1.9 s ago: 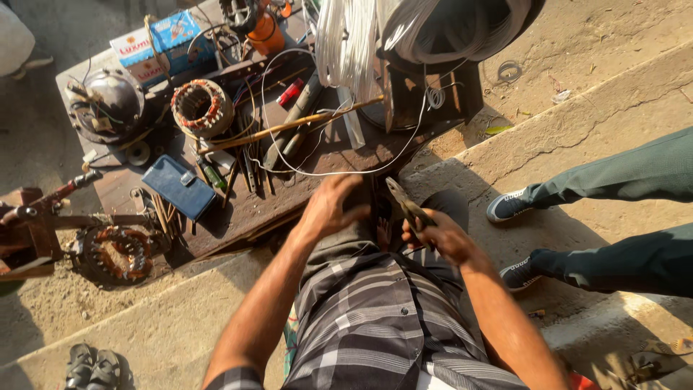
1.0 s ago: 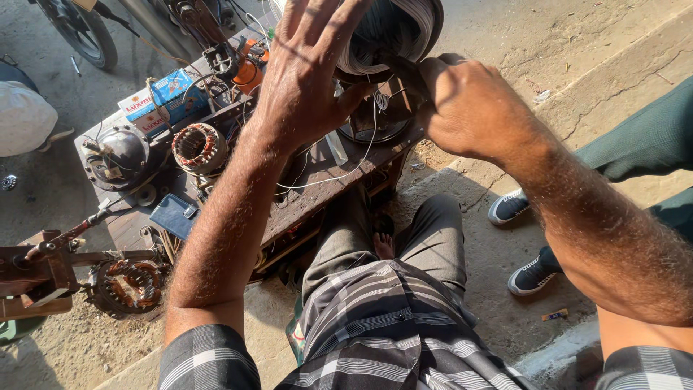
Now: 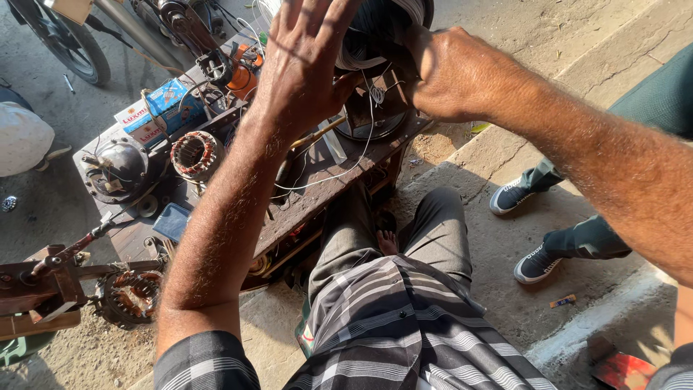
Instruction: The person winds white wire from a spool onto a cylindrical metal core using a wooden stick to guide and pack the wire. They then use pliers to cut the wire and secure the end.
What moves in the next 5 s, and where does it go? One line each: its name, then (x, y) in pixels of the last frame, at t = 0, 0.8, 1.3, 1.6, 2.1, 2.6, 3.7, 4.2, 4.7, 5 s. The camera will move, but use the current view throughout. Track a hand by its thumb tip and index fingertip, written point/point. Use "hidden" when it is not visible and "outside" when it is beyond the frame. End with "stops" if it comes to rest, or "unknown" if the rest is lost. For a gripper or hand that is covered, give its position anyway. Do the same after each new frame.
metal pliers: (400, 58) (407, 77) (398, 76) (402, 81) (404, 83) (411, 78) (427, 83) (418, 88) (422, 88) (424, 87)
left hand: (358, 77)/outside (361, 73)/outside (369, 73)/outside (370, 72)/outside (371, 74)/outside (368, 66)/outside (369, 70)/outside (379, 72)/outside (352, 58)/outside (355, 60)/outside
right hand: (432, 90)/(443, 95) (438, 118)/(435, 108) (435, 123)/(445, 124) (435, 126)/(445, 128) (437, 130)/(454, 135) (445, 126)/(452, 133) (466, 121)/(485, 131) (452, 125)/(460, 117) (457, 126)/(468, 119) (460, 130)/(472, 114)

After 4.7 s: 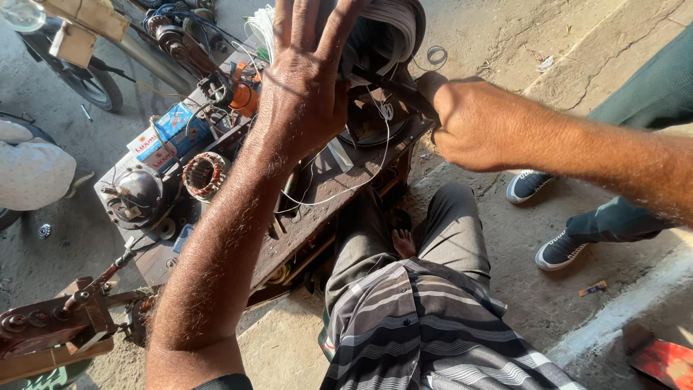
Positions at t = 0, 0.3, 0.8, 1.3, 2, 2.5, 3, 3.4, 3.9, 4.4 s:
metal pliers: (405, 94) (407, 93) (406, 97) (409, 101) (409, 100) (407, 114) (421, 130) (403, 122) (405, 112) (406, 111)
left hand: (328, 75)/outside (331, 75)/outside (352, 85)/(354, 1) (330, 77)/(357, 5) (326, 66)/(346, 9) (332, 65)/(353, 10) (341, 64)/(369, 7) (339, 63)/(367, 3) (336, 60)/outside (335, 58)/(361, 2)
right hand: (446, 129)/(458, 120) (450, 133)/(461, 114) (446, 142)/(463, 129) (455, 135)/(465, 121) (449, 135)/(457, 125) (446, 157)/(463, 158) (454, 163)/(452, 146) (434, 155)/(432, 128) (433, 149)/(433, 115) (436, 136)/(442, 131)

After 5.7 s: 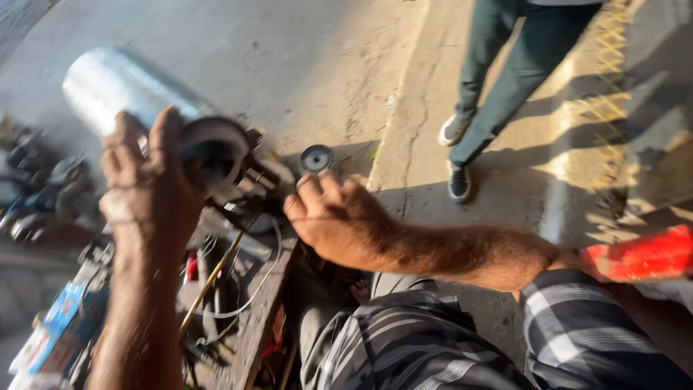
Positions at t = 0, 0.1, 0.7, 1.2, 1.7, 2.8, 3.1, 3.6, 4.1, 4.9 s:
metal pliers: (260, 204) (260, 207) (402, 300) (351, 279) (329, 255) (306, 264) (306, 273) (332, 275) (281, 280) (321, 277)
phone in blue flip case: outside outside outside outside outside outside (131, 382) (161, 358) (189, 328) (208, 339)
white insulation strip: hidden hidden (257, 352) (269, 305) (248, 261) (227, 257) (228, 255) (250, 262) (201, 265) (255, 267)
left hand: (198, 163)/(170, 112) (193, 166)/(170, 114) (184, 171)/(136, 132) (251, 354)/(248, 350) outside outside outside/(121, 389) (187, 386)/(153, 360) (228, 359)/(186, 334) (234, 372)/(207, 338)
right hand: (306, 210)/(309, 197) (307, 214)/(306, 196) (434, 310)/(403, 275) (368, 286)/(354, 265) (330, 267)/(340, 263) (299, 274)/(310, 279) (299, 276)/(309, 284) (328, 273)/(329, 284) (277, 276)/(280, 290) (329, 274)/(329, 283)

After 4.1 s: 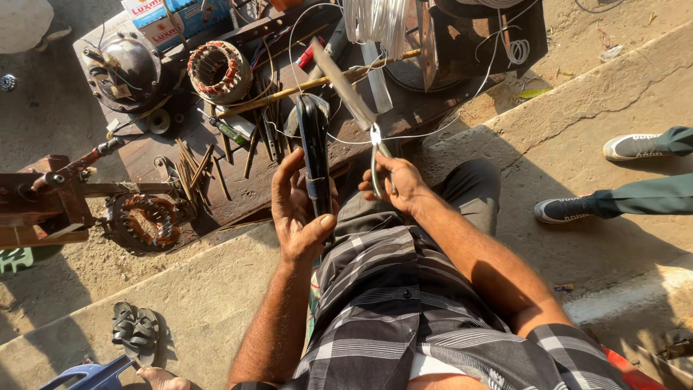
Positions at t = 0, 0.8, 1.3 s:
metal pliers: (379, 158) (419, 192) (423, 117)
phone in blue flip case: (315, 159) (317, 180) (310, 182)
white insulation strip: (343, 85) (390, 138) (390, 138)
left hand: (331, 220)/(296, 153) (324, 232)/(304, 167) (318, 234)/(299, 173)
right hand: (379, 151)/(371, 166) (429, 196)/(421, 204) (425, 135)/(432, 137)

